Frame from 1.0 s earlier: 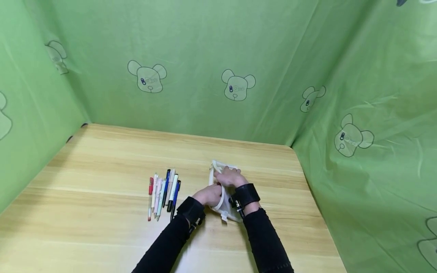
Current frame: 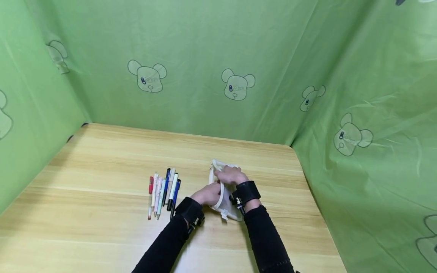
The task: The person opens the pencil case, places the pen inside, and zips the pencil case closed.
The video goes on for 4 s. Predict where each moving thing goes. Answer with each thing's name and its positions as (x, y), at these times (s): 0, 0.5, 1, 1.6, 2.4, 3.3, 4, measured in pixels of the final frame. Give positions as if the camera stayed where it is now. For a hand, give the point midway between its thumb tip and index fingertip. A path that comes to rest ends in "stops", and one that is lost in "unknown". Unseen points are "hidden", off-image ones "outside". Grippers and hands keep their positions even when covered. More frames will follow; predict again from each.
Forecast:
blue and black pen: (175, 199) (175, 199) (175, 199) (175, 199) hidden hidden (190, 185)
left hand: (226, 198) (225, 190) (218, 185) (201, 182) (184, 187) (184, 188) (188, 191)

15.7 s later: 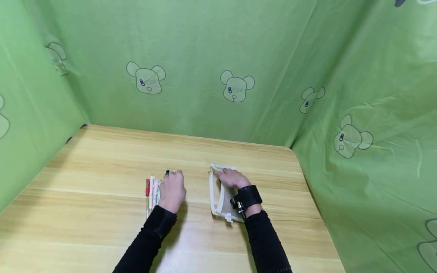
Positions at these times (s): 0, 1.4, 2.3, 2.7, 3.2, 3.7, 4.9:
white marker with black cap: hidden hidden (192, 185) (200, 183) (207, 185) (212, 187) hidden
left hand: (181, 183) (180, 189) (195, 179) (206, 178) (212, 179) (216, 182) (221, 186)

